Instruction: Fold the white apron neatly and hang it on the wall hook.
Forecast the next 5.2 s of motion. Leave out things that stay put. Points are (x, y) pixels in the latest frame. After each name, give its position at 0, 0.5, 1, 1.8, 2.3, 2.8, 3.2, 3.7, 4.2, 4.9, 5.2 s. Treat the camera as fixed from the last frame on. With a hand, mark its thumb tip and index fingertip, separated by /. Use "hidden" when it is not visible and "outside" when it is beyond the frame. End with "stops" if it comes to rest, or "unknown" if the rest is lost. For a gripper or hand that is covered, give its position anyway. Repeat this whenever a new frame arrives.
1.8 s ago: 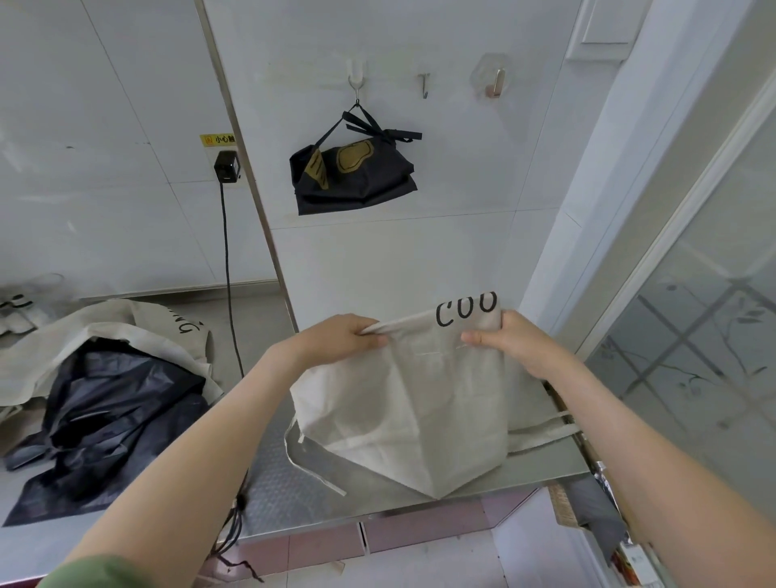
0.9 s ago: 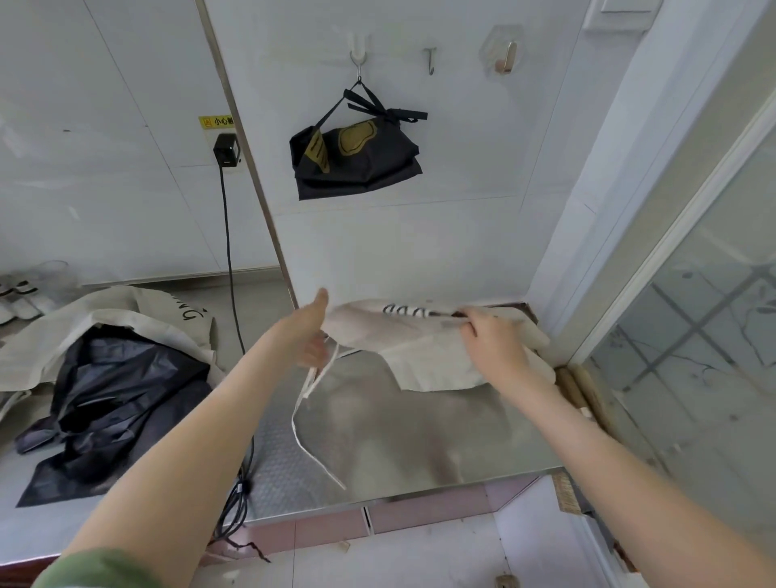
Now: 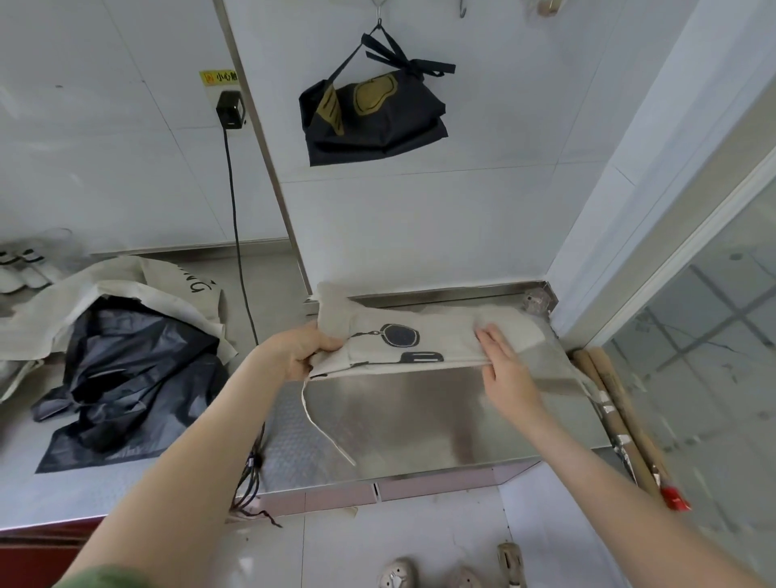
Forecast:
white printed apron: (418, 337) (386, 380) (389, 374) (386, 379) (387, 382) (387, 380) (392, 383) (389, 380) (387, 381) (388, 386) (394, 386)
left hand: (341, 350)/(347, 337) (330, 398)/(299, 346) (416, 426)/(397, 366) (411, 383)/(395, 366) (428, 369)/(421, 370) (435, 373)/(427, 377) (437, 374)/(424, 383) (427, 369)/(433, 368) (437, 361)/(428, 366) (425, 374)/(407, 362) (432, 394)/(424, 362)
right hand: (490, 362)/(478, 330) (476, 410)/(478, 383) (505, 357)/(513, 361) (473, 349)/(481, 347) (482, 377)/(475, 370) (489, 365)/(501, 344) (491, 349)/(523, 336) (458, 383)/(433, 385) (451, 390)/(446, 380) (453, 399)/(475, 384) (463, 401)/(462, 396)

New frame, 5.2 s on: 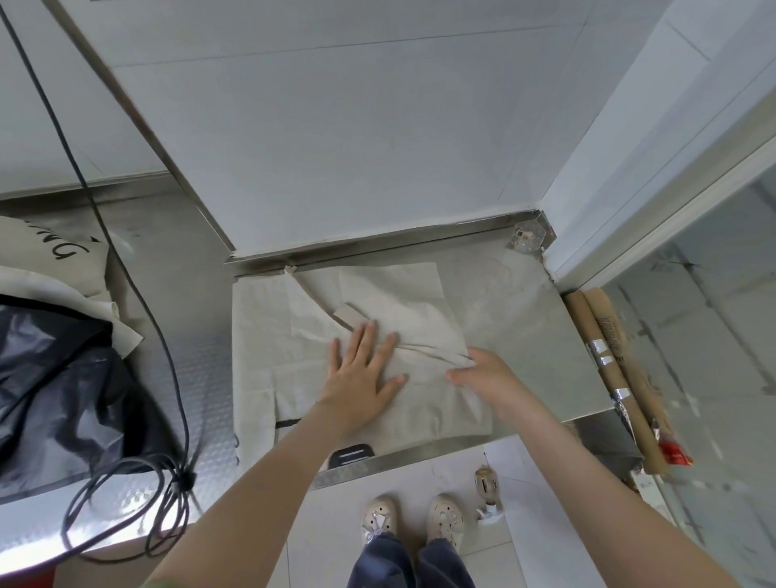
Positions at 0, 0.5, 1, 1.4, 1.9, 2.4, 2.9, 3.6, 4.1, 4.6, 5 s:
white printed apron: (358, 364) (393, 359) (394, 358) (374, 354) (398, 347) (429, 334) (395, 358) (350, 364) (348, 366) (372, 362) (353, 352)
left hand: (405, 373)/(394, 328) (406, 375)/(394, 333) (293, 369)/(279, 377) (271, 343)/(272, 358) (407, 310)/(404, 319) (439, 322)/(410, 308) (299, 312)/(343, 315) (393, 391)/(369, 344) (384, 391)/(368, 353) (441, 410)/(450, 372) (406, 331)/(420, 356)
right hand: (444, 374)/(442, 366) (427, 401)/(417, 363) (429, 389)/(423, 356) (394, 393)/(386, 347) (420, 308)/(395, 343) (472, 346)/(481, 360) (369, 436)/(355, 392) (474, 377)/(483, 389) (474, 374)/(482, 367) (459, 382)/(461, 383) (398, 397)/(392, 406)

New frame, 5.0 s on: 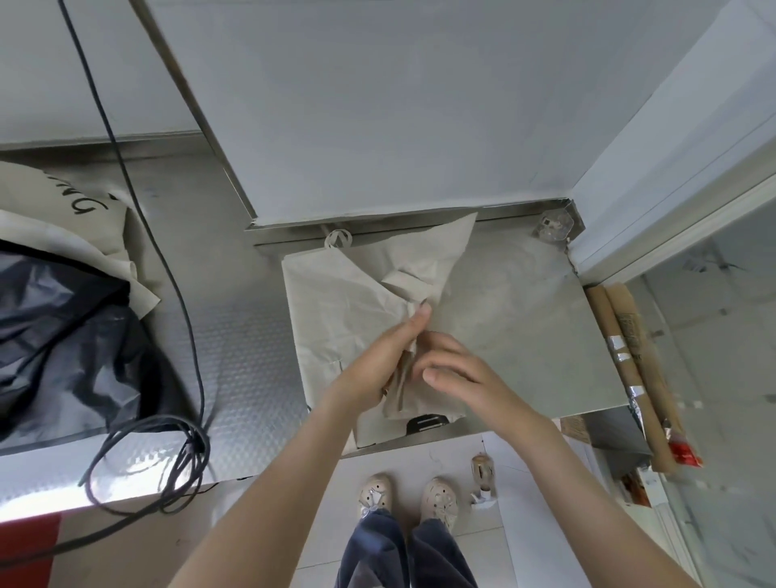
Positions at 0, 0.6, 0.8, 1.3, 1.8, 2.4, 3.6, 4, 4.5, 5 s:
white printed apron: (376, 327) (354, 345) (353, 346) (348, 345) (348, 346) (384, 374) (387, 371) (397, 235) (408, 368) (410, 351)
left hand: (431, 310)/(442, 337) (337, 342)/(321, 369) (328, 353)/(327, 374) (312, 325)/(306, 331) (290, 314)/(288, 324) (355, 334)/(360, 323) (357, 324)/(366, 320) (360, 218)/(376, 219) (393, 404)/(386, 383) (389, 367)/(371, 368)
right hand: (420, 376)/(412, 384) (378, 395)/(367, 346) (368, 390)/(359, 350) (364, 402)/(354, 362) (377, 381)/(368, 345) (353, 327)/(367, 341) (425, 319)/(408, 325) (427, 232)/(433, 230) (461, 414)/(427, 376) (440, 366)/(441, 378)

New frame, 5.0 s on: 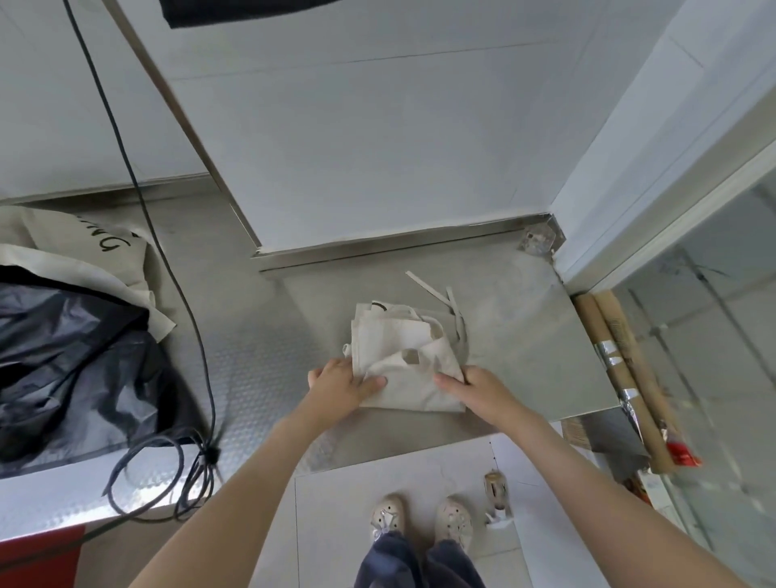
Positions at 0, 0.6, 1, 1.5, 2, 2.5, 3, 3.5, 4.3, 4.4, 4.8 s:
white printed apron: (404, 361) (396, 388) (365, 377) (367, 375) (367, 369) (364, 369) (366, 367) (365, 367) (369, 366) (368, 366) (387, 393)
left hand: (384, 376)/(368, 380) (359, 375)/(358, 376) (339, 344)/(327, 354) (359, 351)/(335, 319) (400, 379)/(385, 340) (404, 397)/(384, 338) (396, 377)/(376, 331) (398, 370)/(381, 340) (391, 364)/(380, 335) (367, 361)/(373, 327) (394, 346)/(387, 339)
right hand: (432, 374)/(434, 386) (422, 318)/(414, 305) (491, 301)/(501, 297) (413, 355)/(421, 355) (427, 349)/(424, 336) (411, 371)/(424, 352) (418, 355)/(426, 348) (407, 348)/(415, 354) (395, 369)/(394, 341) (399, 373)/(390, 341) (411, 344)/(401, 333)

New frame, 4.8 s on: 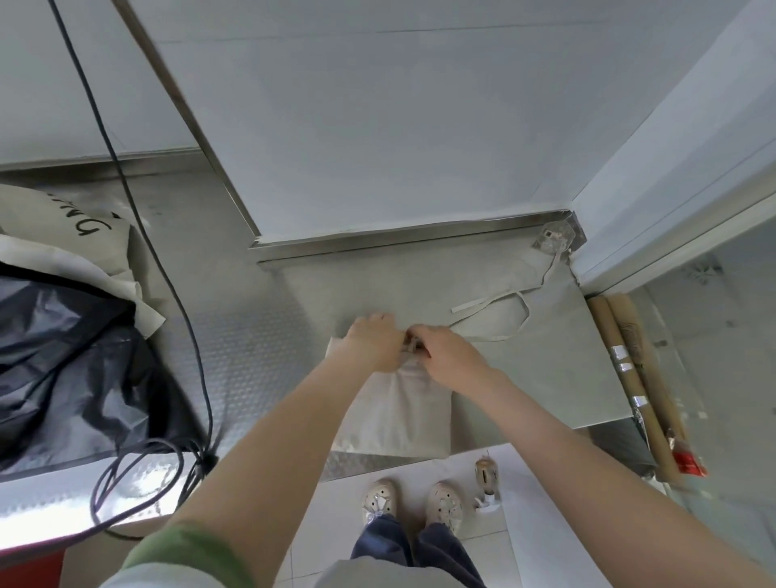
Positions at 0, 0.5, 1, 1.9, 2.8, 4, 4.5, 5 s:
white printed apron: (394, 398) (399, 386) (406, 370) (471, 304) (474, 362) (488, 416) stops
left hand: (403, 349)/(394, 340) (408, 334)/(397, 345) (411, 294)/(401, 321) (380, 274)/(395, 258) (398, 360)/(386, 377) (513, 337)/(537, 347) (506, 299)/(510, 302) (466, 330)/(491, 325)
right hand: (421, 347)/(409, 335) (422, 329)/(428, 329) (445, 294)/(458, 304) (509, 325)/(498, 303) (516, 326)/(505, 344) (559, 365)/(547, 376) (543, 380)/(529, 393) (540, 385)/(532, 396)

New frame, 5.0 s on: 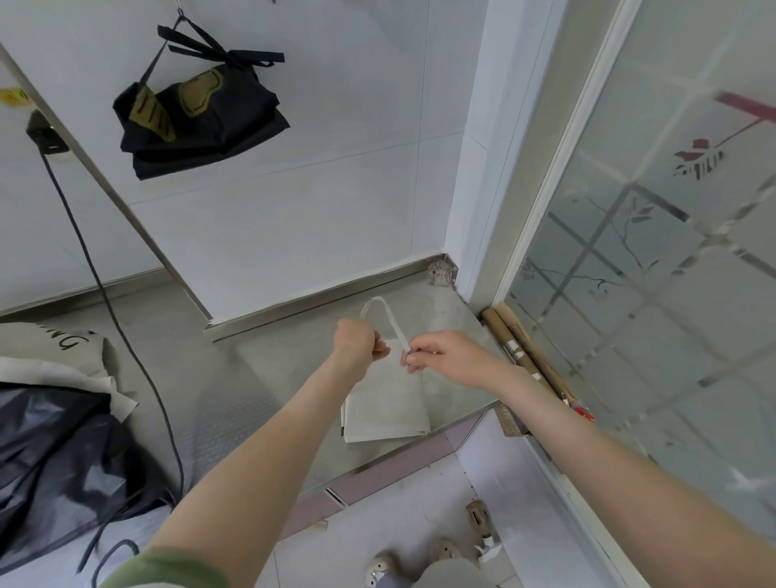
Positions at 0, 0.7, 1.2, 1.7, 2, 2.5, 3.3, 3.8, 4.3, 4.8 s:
white printed apron: (384, 394) (380, 402) (382, 404) (351, 383) (340, 379) (340, 367) (345, 368) (339, 367) (334, 376) (329, 377)
left hand: (362, 338)/(376, 330) (424, 360)/(425, 366) (401, 325)/(406, 350) (346, 321)/(339, 336) (361, 302)/(358, 317) (329, 296)/(345, 301) (302, 357)/(304, 369) (310, 368)/(308, 355) (319, 387)/(307, 392) (306, 406)/(305, 406)
right hand: (409, 356)/(409, 367) (408, 325)/(405, 330) (398, 362)/(390, 365) (347, 332)/(357, 346) (362, 300)/(357, 305) (382, 296)/(376, 294) (382, 346)/(383, 342) (372, 348)/(369, 336) (359, 365)/(362, 368) (359, 362)/(364, 368)

